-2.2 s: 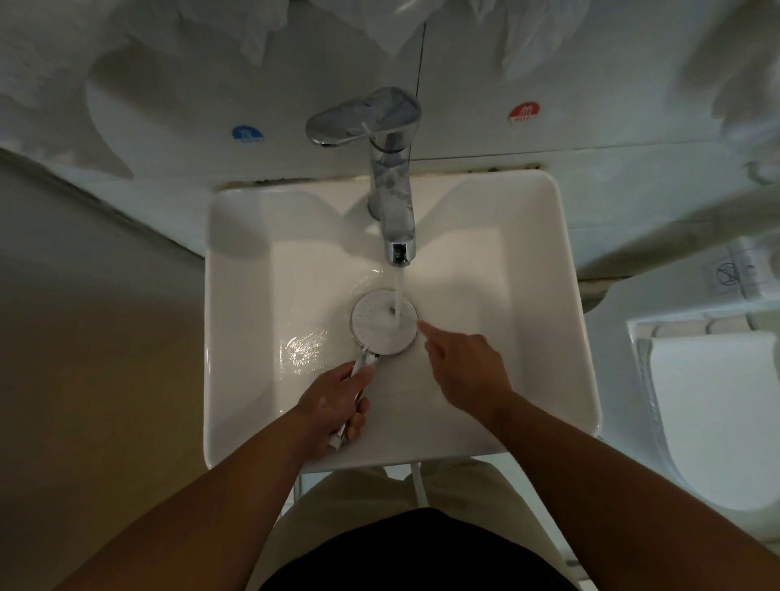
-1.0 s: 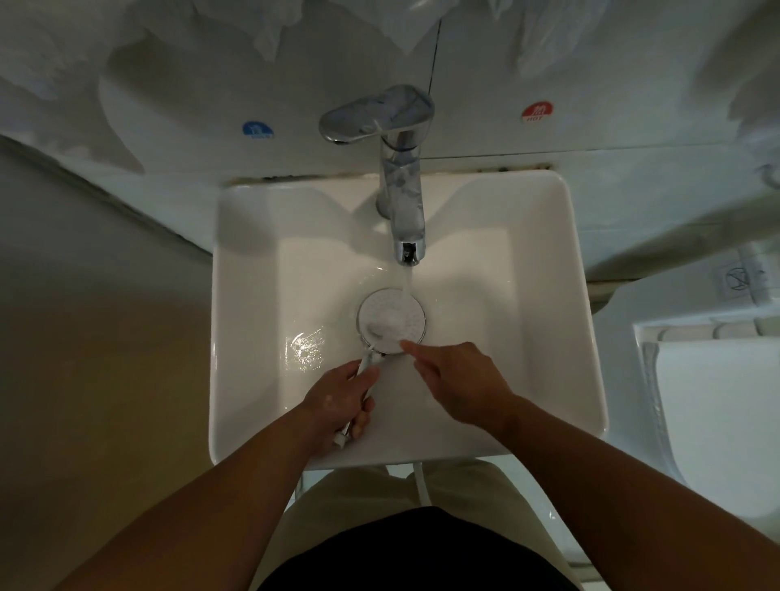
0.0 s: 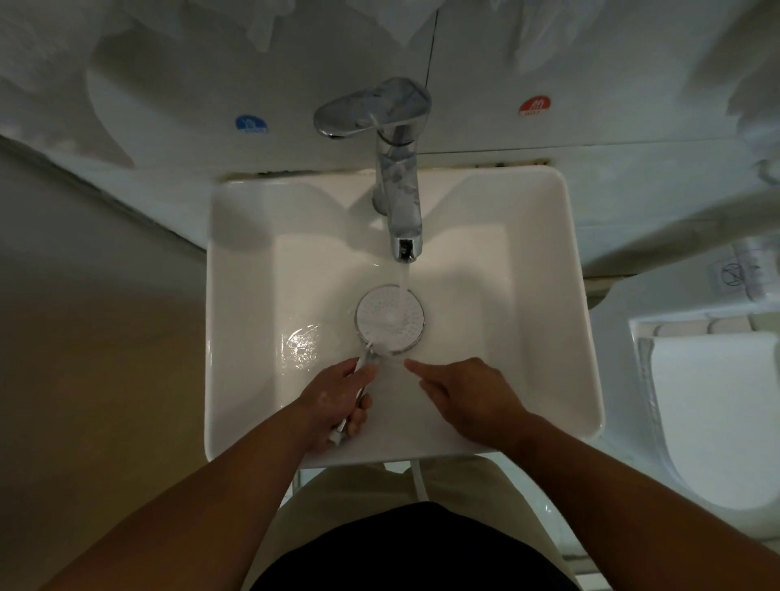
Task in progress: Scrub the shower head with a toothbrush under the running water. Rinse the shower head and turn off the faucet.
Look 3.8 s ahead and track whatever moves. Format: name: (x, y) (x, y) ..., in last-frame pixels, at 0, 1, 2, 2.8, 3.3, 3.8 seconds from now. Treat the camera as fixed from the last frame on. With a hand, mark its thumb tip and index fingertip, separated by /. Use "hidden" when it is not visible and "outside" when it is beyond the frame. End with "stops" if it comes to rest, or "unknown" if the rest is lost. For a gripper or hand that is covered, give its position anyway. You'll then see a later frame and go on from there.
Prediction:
chrome shower head with white face: (383, 334) (381, 332) (379, 330) (382, 332) (385, 341) (407, 341)
left hand: (374, 363)/(379, 379) (373, 362)/(378, 378) (372, 359)/(379, 372) (376, 356)/(378, 379) (389, 346)/(397, 356) (396, 351)/(404, 355)
right hand: (423, 374)/(407, 349) (413, 379)/(400, 354) (414, 349)/(403, 325) (451, 331)/(446, 305) (375, 301)/(389, 274) (373, 282)/(407, 297)

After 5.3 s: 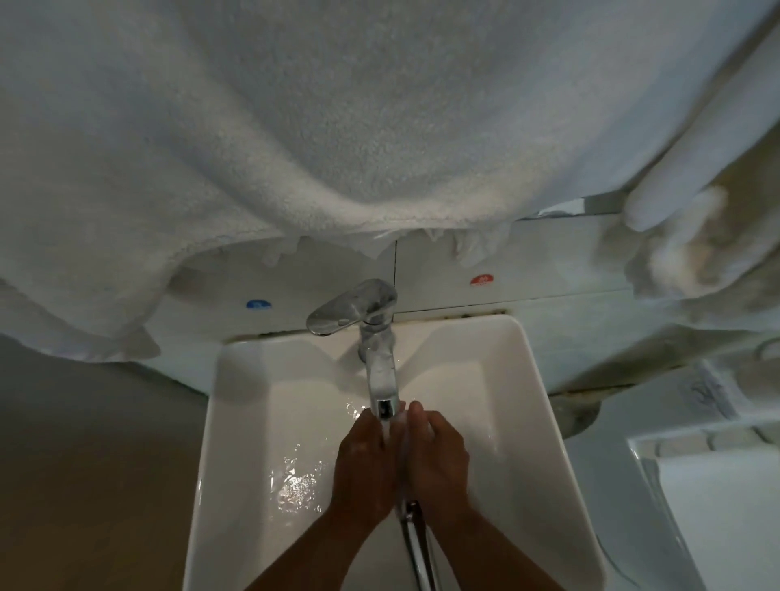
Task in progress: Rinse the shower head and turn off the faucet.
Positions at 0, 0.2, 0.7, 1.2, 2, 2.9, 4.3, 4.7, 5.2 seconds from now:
chrome shower head with white face: (406, 494) (387, 517) (385, 500) (420, 495) (333, 465) (412, 449) (340, 501) (375, 499) (563, 494)
rounded chrome faucet lever: (352, 307) (352, 307) (352, 307) (352, 307) (352, 307) (352, 307) (347, 308) (339, 317) (339, 317)
left hand: (394, 421)/(396, 428) (375, 432)/(374, 448) (355, 426)/(366, 449) (399, 428)/(402, 435) (307, 431)/(306, 427) (425, 462)/(387, 424) (327, 494)/(316, 483) (354, 499)/(361, 473) (566, 516)/(572, 470)
right hand: (417, 403)/(407, 426) (378, 430)/(386, 451) (373, 431)/(389, 427) (403, 396)/(408, 425) (363, 471)/(360, 448) (458, 498)/(466, 494) (326, 384)/(316, 323) (412, 537)/(420, 462) (582, 520)/(594, 519)

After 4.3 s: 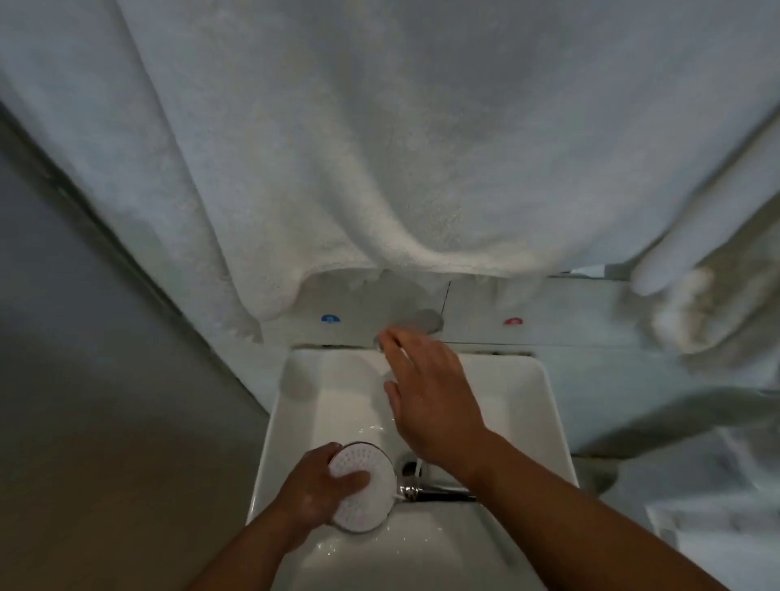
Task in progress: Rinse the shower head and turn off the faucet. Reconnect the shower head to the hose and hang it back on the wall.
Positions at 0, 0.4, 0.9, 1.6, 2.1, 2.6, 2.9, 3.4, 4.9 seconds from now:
chrome shower head with white face: (379, 489) (414, 483) (570, 502) outside outside outside outside outside outside
left hand: (370, 480)/(360, 471) (397, 480)/(405, 460) (570, 507)/(578, 477) outside outside outside outside outside outside
right hand: (388, 383)/(386, 335) (437, 529)/(448, 470) (586, 534)/(597, 537) outside outside outside outside outside outside

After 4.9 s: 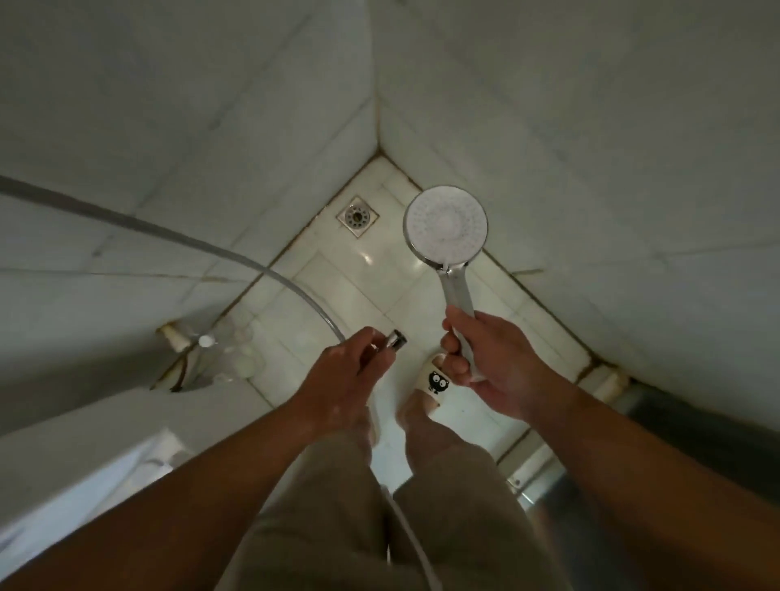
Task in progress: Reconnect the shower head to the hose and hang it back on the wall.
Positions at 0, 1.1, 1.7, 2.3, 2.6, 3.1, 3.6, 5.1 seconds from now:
flexible metal shower hose: (201, 246) outside outside outside outside outside outside outside

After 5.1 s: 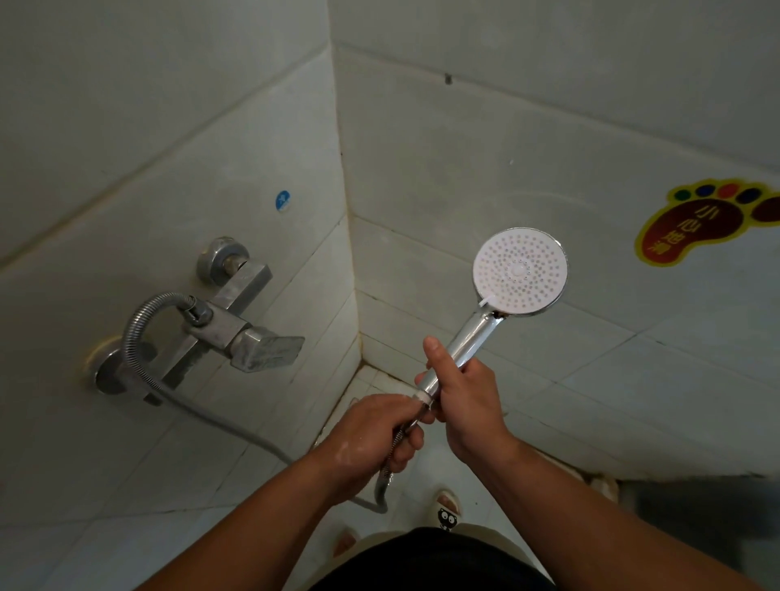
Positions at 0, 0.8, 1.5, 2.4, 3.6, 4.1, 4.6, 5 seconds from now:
chrome shower head with white face: (502, 296) (507, 299) (501, 297) (499, 310) (499, 300) (488, 295) (479, 292) (478, 293)
flexible metal shower hose: (268, 447) (270, 437) (265, 458) (263, 469) (239, 469) (234, 469) (231, 464) (277, 456)
left hand: (416, 396)/(431, 424) (415, 408)/(424, 418) (434, 419)/(414, 415) (440, 431)/(415, 427) (430, 408)/(446, 430) (423, 410)/(447, 441) (434, 447)/(432, 444) (436, 421)/(435, 445)
right hand: (426, 339)/(426, 376) (433, 336)/(434, 373) (427, 337)/(429, 378) (432, 345)/(428, 381) (435, 340)/(431, 376) (428, 340)/(426, 375) (414, 343)/(414, 372) (410, 345)/(420, 380)

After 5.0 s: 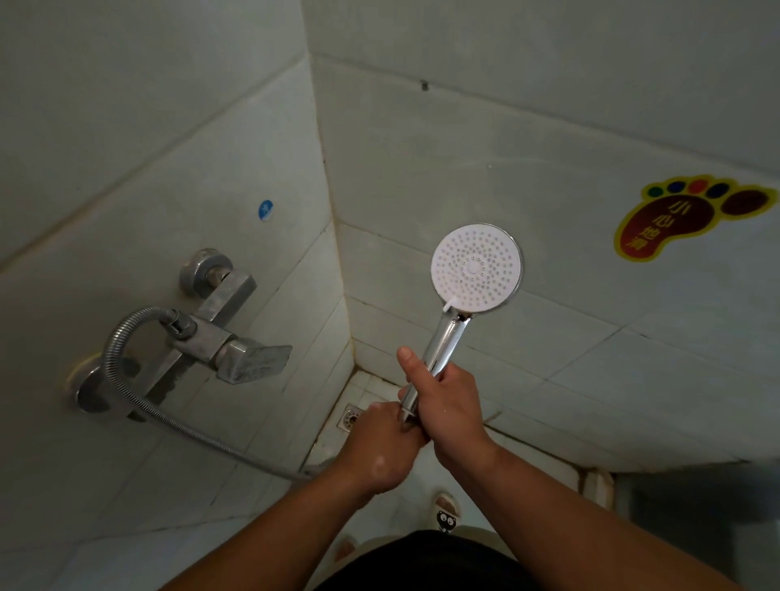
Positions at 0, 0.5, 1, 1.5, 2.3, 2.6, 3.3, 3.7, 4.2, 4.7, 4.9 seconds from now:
chrome shower head with white face: (463, 295) (470, 305) (461, 304) (464, 315) (468, 327) (445, 324) (492, 328) (553, 328) (560, 330) (561, 334) (564, 337)
flexible metal shower hose: (268, 467) (260, 466) (273, 467) (270, 465) (267, 469) (256, 477) (266, 462) (313, 469) stops
left hand: (427, 423)/(427, 448) (426, 449)/(404, 436) (428, 435)/(425, 452) (438, 447)/(418, 457) (413, 437)/(406, 455) (422, 478)/(400, 472) (450, 462)/(440, 464) (275, 373)/(277, 367) (271, 362)/(299, 373) stops
right hand: (398, 349)/(409, 384) (402, 355)/(408, 386) (397, 360)/(409, 393) (402, 364)/(408, 396) (410, 351)/(416, 374) (396, 361)/(412, 389) (441, 363)/(455, 382) (506, 358)/(512, 377) (510, 364)/(513, 380) (513, 368)/(514, 384) (515, 370)/(515, 385)

